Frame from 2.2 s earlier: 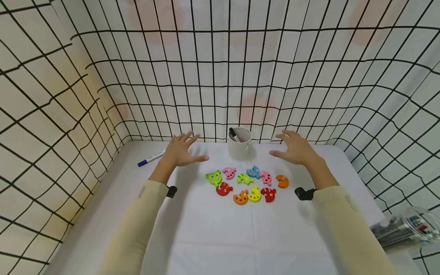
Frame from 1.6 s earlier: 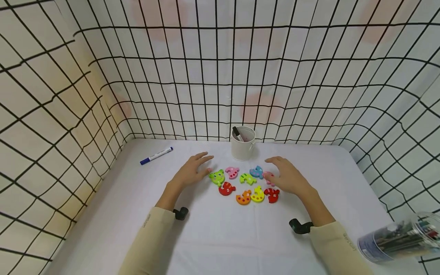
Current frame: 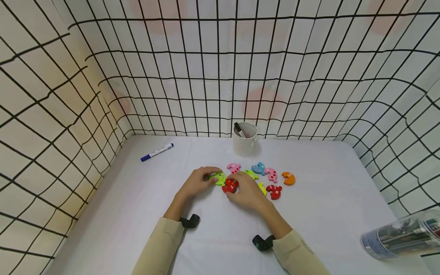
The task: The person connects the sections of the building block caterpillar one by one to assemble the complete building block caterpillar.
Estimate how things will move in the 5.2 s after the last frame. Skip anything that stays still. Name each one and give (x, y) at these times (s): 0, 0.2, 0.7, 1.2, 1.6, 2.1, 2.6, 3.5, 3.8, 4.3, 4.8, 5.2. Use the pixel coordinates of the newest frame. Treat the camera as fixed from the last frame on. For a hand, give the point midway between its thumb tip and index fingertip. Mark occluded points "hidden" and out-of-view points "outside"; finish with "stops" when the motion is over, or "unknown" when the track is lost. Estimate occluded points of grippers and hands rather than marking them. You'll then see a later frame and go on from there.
red caterpillar block: (230, 186) (228, 184) (228, 185) (227, 185) (229, 185) (217, 188) stops
orange caterpillar block with red dots: hidden hidden hidden hidden hidden (244, 196) (245, 195) (243, 191) (236, 190) (229, 191) stops
right hand: (230, 186) (228, 185) (228, 185) (228, 186) (229, 185) (243, 186) (246, 193) (244, 189) (237, 188) (231, 190) stops

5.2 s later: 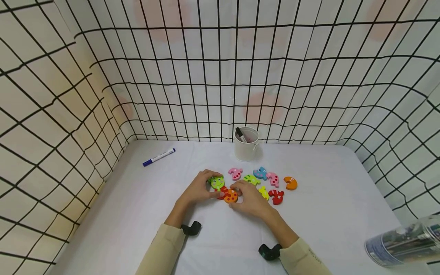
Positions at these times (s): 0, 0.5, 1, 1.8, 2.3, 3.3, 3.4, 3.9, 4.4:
orange caterpillar block with red dots: (231, 196) (222, 199) stops
pink dotted caterpillar block: (235, 173) (235, 173) (235, 173) (235, 174) (237, 178) (230, 192) stops
right hand: (232, 196) (242, 185) (244, 175) (236, 173) (237, 177) (231, 193) (231, 193) (233, 191) (249, 184)

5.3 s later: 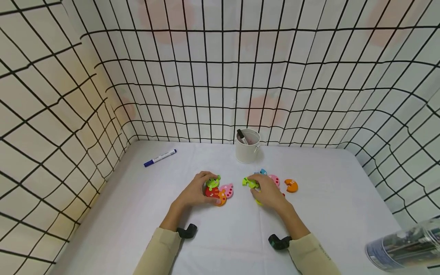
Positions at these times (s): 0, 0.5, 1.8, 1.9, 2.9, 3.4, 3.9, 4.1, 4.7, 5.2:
lime green caterpillar body block: (250, 183) (246, 183) (237, 187) stops
blue caterpillar block: (263, 172) (263, 172) (263, 172) (263, 172) (263, 172) (263, 172) (261, 175) (260, 175) (257, 181) (247, 187)
right hand: (252, 184) (248, 184) (240, 189) (240, 189) (261, 188) (266, 185) (263, 175) (263, 175) (260, 181) (251, 187)

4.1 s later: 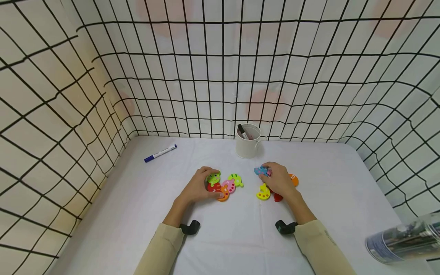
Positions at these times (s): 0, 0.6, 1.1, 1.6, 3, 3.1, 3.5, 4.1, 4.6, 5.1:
blue caterpillar block: (261, 170) (257, 176) (248, 181) (245, 186) stops
yellow caterpillar block: (264, 193) (264, 193) (264, 193) hidden (265, 188) (265, 188) (265, 191) (264, 192) (258, 189) (253, 189)
right hand: (264, 170) (261, 175) (252, 182) (247, 185) (262, 186) (263, 187) (265, 191) (264, 191) (258, 191) (253, 190)

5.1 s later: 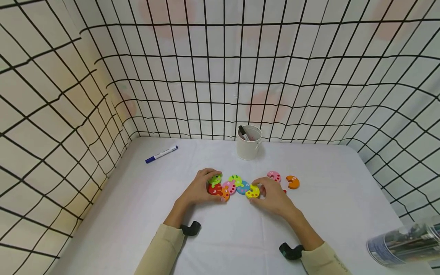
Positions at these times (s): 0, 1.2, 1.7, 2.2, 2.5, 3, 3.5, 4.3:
red caterpillar block with white marks: (284, 192) (284, 192) (284, 192) (277, 195) (277, 195) (275, 190) (267, 185) (256, 187)
right hand: (254, 192) (254, 193) (273, 188) (279, 188) (278, 195) (276, 193) (268, 189) (257, 189)

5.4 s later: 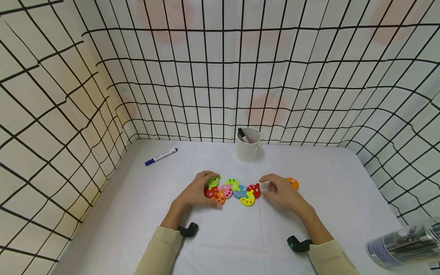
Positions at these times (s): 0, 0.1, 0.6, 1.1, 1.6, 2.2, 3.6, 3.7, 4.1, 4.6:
pink caterpillar block with many dots: hidden hidden (274, 179) (274, 180) (271, 180) (262, 182) stops
right hand: (264, 188) (268, 185) (276, 177) (276, 181) (274, 181) (264, 183) (278, 184) (283, 184) (295, 184) (293, 187)

